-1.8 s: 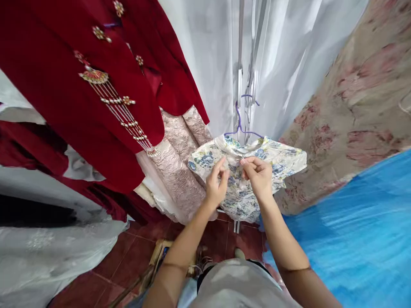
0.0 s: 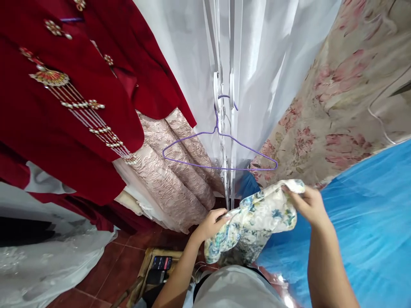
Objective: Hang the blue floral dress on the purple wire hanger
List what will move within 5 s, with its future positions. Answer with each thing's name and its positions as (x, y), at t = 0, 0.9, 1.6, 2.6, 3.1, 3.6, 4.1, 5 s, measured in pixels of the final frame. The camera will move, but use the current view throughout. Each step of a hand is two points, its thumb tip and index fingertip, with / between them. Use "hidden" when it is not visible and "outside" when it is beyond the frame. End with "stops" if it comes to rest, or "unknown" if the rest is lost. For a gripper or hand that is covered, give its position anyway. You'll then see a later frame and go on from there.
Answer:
blue floral dress: (250, 224) (216, 187) (217, 184) (162, 250) (202, 205) (218, 186) (212, 185) (231, 189)
purple wire hanger: (218, 147) (218, 147) (218, 147) hidden hidden (226, 141) stops
left hand: (230, 217)/(227, 223) (164, 170)/(171, 170) (182, 132)/(188, 125) unknown
right hand: (281, 189)/(282, 193) (248, 159)/(254, 168) (245, 153)/(247, 160) (177, 280)/(164, 222) (234, 252)/(218, 231) (229, 205)/(231, 201) (216, 201)/(220, 209) (228, 155)/(228, 163)

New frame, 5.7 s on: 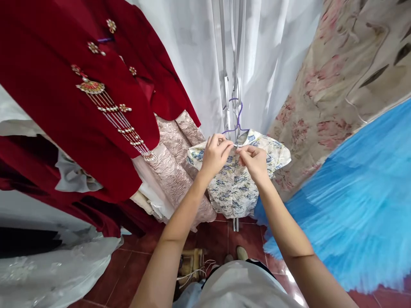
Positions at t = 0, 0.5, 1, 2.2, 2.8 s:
blue floral dress: (235, 178) (226, 173) (233, 177) (243, 221) (216, 185)
left hand: (231, 147)/(232, 143) (196, 125)/(198, 127) (184, 166)/(190, 166) (210, 200)/(211, 203) (225, 147)/(223, 150)
right hand: (237, 150)/(237, 156) (229, 170)/(232, 176) (230, 186)/(231, 188) (279, 181)/(274, 179) (233, 167)/(238, 175)

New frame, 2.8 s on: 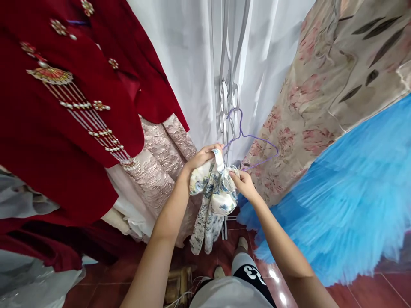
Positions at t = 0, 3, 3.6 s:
blue floral dress: (213, 195) (222, 188) (221, 184)
right hand: (230, 174)/(234, 182) (226, 199)/(229, 199) (224, 207)/(227, 217)

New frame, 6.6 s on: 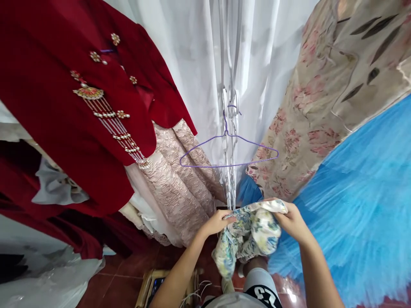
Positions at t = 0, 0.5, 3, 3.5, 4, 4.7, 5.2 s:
blue floral dress: (249, 233) (224, 205) (222, 192) (222, 191) (226, 181) (220, 185) (228, 184)
left hand: (237, 221)/(236, 225) (173, 172)/(179, 172) unknown
right hand: (266, 209)/(258, 207) (244, 175)/(241, 166) (238, 200)/(244, 182) (240, 209)/(239, 206) (229, 195)/(231, 197) (221, 202)/(226, 207) (226, 207)/(233, 217)

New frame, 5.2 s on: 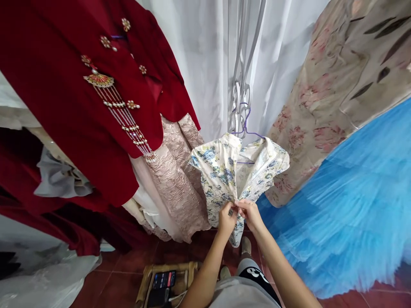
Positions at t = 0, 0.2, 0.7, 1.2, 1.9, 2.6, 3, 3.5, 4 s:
blue floral dress: (234, 178) (236, 179) (239, 180) (238, 184) (233, 183) (234, 183) (231, 176) (230, 206) (257, 208)
left hand: (236, 208)/(237, 212) (237, 211)/(235, 217) (239, 206)/(239, 204) (242, 142)/(244, 146) (237, 140)/(236, 146) (240, 146)/(239, 147) (208, 128)/(208, 130) (211, 174)/(209, 176) (240, 210)/(238, 208)
right hand: (234, 200)/(240, 210) (237, 173)/(244, 181) (241, 148)/(244, 153) (239, 151)/(244, 158) (239, 145)/(239, 151) (240, 148)/(241, 155) (234, 176)/(236, 180) (227, 196)/(227, 190) (272, 180)/(268, 181)

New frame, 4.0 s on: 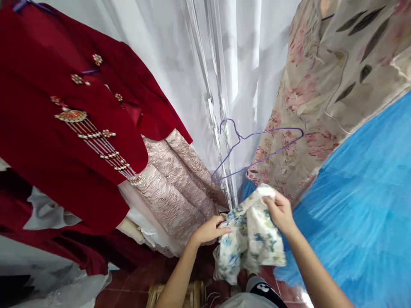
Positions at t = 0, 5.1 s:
blue floral dress: (249, 231) (210, 200)
right hand: (262, 198)/(259, 199) (215, 157)/(214, 167)

